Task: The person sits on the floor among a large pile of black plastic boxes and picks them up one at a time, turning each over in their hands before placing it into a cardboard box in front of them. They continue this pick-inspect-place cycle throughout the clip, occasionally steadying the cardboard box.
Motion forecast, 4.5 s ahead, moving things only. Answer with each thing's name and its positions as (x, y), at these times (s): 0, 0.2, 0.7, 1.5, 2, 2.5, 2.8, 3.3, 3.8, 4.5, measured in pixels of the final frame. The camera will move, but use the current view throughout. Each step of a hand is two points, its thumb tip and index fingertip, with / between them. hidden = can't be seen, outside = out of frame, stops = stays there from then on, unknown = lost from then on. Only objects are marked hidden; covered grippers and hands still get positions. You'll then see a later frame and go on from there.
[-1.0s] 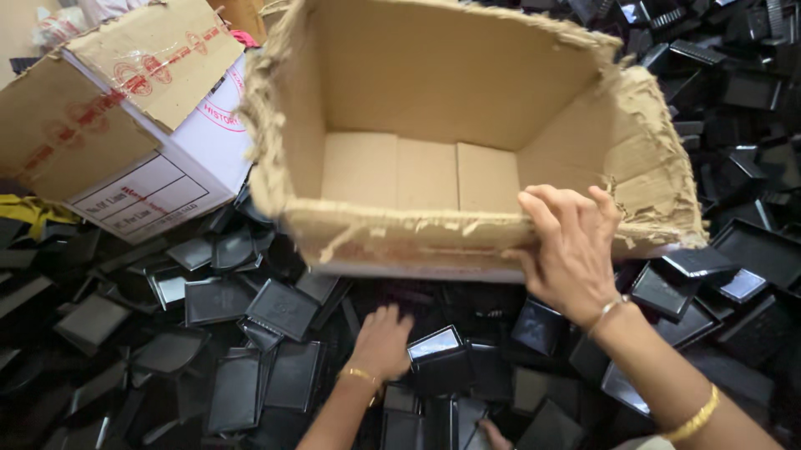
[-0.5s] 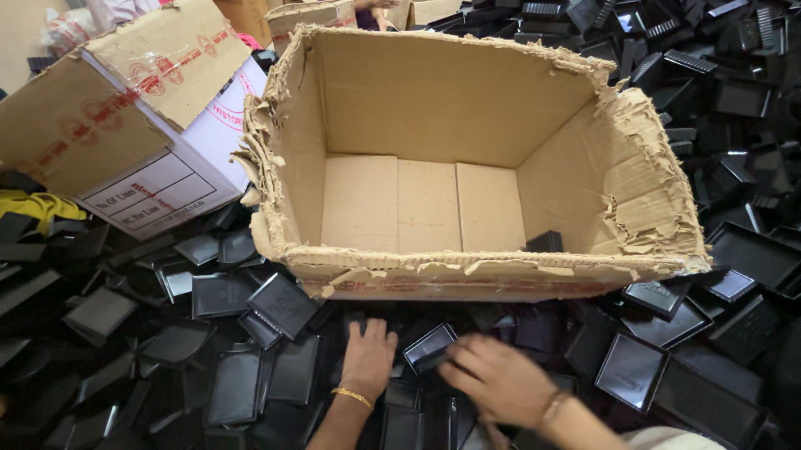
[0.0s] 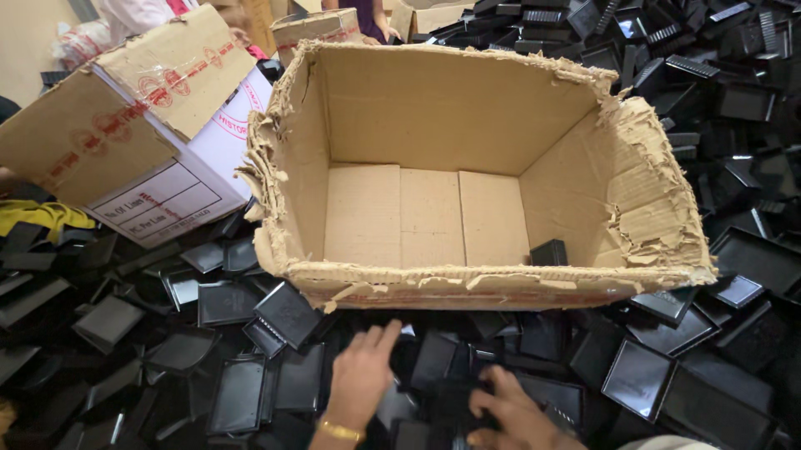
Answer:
black plastic box: hidden (476, 422) (486, 417) (528, 376) (499, 254) stops
left hand: (385, 362)/(396, 331) (426, 416)/(437, 385) outside/(475, 404) (434, 399)/(422, 363) (437, 445)/(429, 419) (436, 391)/(430, 364) (430, 441)/(413, 413) (411, 388)/(407, 363) outside/(478, 423) outside/(486, 406)
right hand: (478, 441)/(479, 414) (497, 443)/(498, 403) (498, 448)/(497, 372) (557, 383)/(579, 347) (443, 432)/(467, 411) outside/(460, 421) outside/(504, 402) (497, 445)/(514, 395) outside/(496, 393) (514, 442)/(521, 379)

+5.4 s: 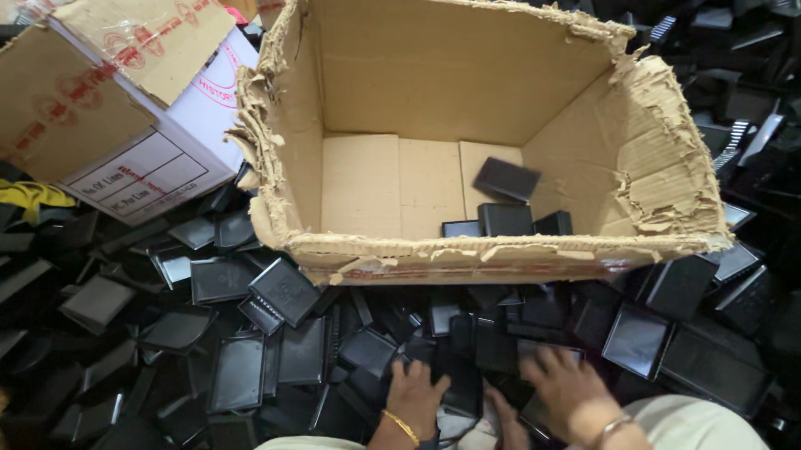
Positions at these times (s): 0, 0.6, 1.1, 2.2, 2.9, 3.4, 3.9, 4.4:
black plastic box: hidden (500, 395) (504, 374) (493, 381) (503, 386) (503, 381) (507, 378) (514, 373)
left hand: (429, 414)/(446, 377) (480, 420)/(482, 375) (492, 405)/(499, 365) (482, 405)/(461, 376) (495, 429)/(497, 368) (500, 426)/(498, 352) (504, 430)/(507, 366) (497, 396)/(486, 360)
right hand: (538, 394)/(517, 356) (522, 438)/(515, 342) (523, 412)/(533, 327) (513, 391)/(505, 369) (514, 398)/(510, 349) (516, 403)/(518, 346) (520, 396)/(534, 344) (531, 383)/(539, 347)

